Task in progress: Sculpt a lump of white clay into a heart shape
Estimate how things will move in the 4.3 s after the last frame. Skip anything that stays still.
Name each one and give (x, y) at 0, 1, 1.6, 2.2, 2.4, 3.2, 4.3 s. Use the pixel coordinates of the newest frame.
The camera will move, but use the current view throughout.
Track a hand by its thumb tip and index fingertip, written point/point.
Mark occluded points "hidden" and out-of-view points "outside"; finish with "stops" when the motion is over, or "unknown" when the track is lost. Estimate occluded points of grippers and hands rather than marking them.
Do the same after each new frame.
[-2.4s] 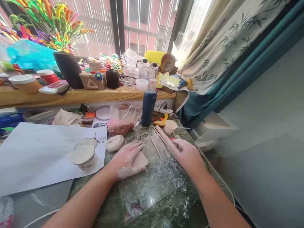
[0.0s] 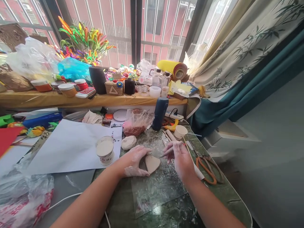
slim clay carving knife: (170, 150) (167, 148) (164, 153) (164, 153) (164, 152) (162, 153) (161, 155)
left hand: (150, 178)/(153, 153) (150, 174)/(149, 157) (151, 170)/(150, 157) stops
right hand: (175, 144)/(168, 149) (163, 149)/(163, 147) (162, 154)/(159, 155) (162, 153)/(158, 155) (162, 153)/(158, 152) (160, 154)/(156, 154) (160, 155)/(156, 156)

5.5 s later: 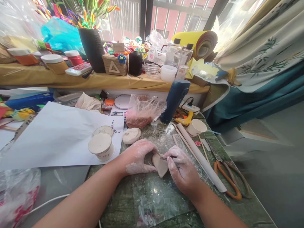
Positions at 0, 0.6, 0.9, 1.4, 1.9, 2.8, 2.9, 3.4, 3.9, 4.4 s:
slim clay carving knife: (172, 160) (182, 155) (186, 152) (185, 152) (185, 149) (182, 150) (183, 151) (182, 151) (184, 152) (179, 151)
right hand: (168, 159)/(164, 160) (181, 154)/(175, 150) (185, 152)/(184, 144) (183, 151)/(184, 143) (185, 148)/(185, 141) (180, 150)/(179, 143) (183, 149)/(183, 142) (182, 150)/(181, 143) (185, 152)/(183, 148) (178, 152)/(174, 151)

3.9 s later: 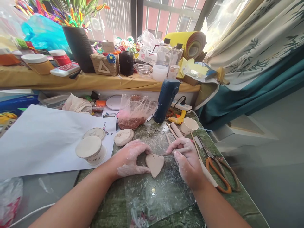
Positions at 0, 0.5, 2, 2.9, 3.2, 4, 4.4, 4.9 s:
slim clay carving knife: (175, 151) (171, 151) (169, 150) (169, 153) (171, 155) (167, 161) (168, 158) (170, 159)
right hand: (176, 151)/(174, 147) (170, 151)/(166, 151) (168, 151)/(165, 149) (168, 154)/(164, 154) (171, 153)/(170, 156) (162, 160)/(160, 162) (166, 158)/(163, 162) (169, 158)/(164, 156)

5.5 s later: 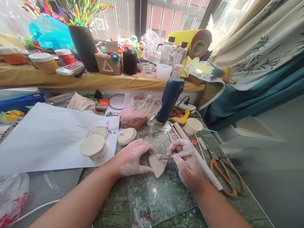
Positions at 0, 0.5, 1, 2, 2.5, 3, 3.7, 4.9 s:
slim clay carving knife: (175, 156) (173, 157) (180, 149) (184, 147) (185, 146) (188, 145) (185, 146) (174, 139)
small triangular clay scrap: (158, 156) (159, 156) (162, 147) (165, 144) stops
left hand: (154, 174)/(154, 155) (154, 174)/(153, 155) (154, 173)/(153, 155) (165, 186)/(163, 151) (154, 173)/(164, 160) (156, 167)/(160, 147) (159, 171)/(161, 150) (147, 140)/(152, 141)
right hand: (175, 155)/(173, 147) (170, 157)/(165, 156) (178, 147)/(172, 147) (183, 143)/(179, 142) (187, 142)/(184, 139) (186, 142)/(185, 139) (182, 145)/(180, 140) (175, 146)/(173, 136)

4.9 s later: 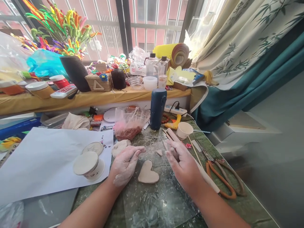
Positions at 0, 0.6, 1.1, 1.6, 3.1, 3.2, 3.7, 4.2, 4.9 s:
slim clay carving knife: (166, 146) (163, 152) (170, 162) (171, 161) (168, 151) (169, 151) hidden hidden hidden
small triangular clay scrap: (159, 153) (158, 153) (156, 164) (155, 162) hidden hidden hidden hidden hidden
left hand: (139, 151)/(145, 151) (143, 156)/(141, 167) (153, 168)/(159, 164) (156, 164)/(156, 156) unknown
right hand: (167, 154)/(165, 144) (160, 156)/(156, 150) (153, 167)/(157, 161) (155, 165)/(158, 162) (165, 154)/(164, 142) (166, 153)/(164, 141) (164, 160)/(159, 143) (165, 161)/(156, 151) (167, 156)/(161, 144)

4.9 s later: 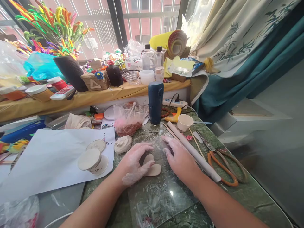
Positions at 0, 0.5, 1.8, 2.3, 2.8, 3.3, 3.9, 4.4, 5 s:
flat white clay heart piece: (151, 167) (148, 165) (148, 165) (148, 166) (148, 166) (148, 165) (148, 165) (151, 157) (148, 163)
slim clay carving knife: hidden (163, 146) (159, 146) (154, 149) (154, 150) (158, 147) (157, 149) (173, 140) (169, 146)
left hand: (155, 165)/(155, 151) (154, 180)/(156, 153) (152, 178)/(152, 154) (153, 178)/(153, 157) (153, 178)/(153, 157) (152, 178)/(153, 155) (152, 178)/(153, 155) (151, 163)/(154, 153) (155, 172)/(154, 150)
right hand: (167, 149)/(161, 138) (162, 151)/(161, 149) (158, 150)/(156, 149) (154, 155)/(151, 153) (153, 155)/(151, 153) (157, 152)/(155, 150) (156, 154)/(155, 152) (171, 143)/(169, 143) (169, 149)/(165, 146)

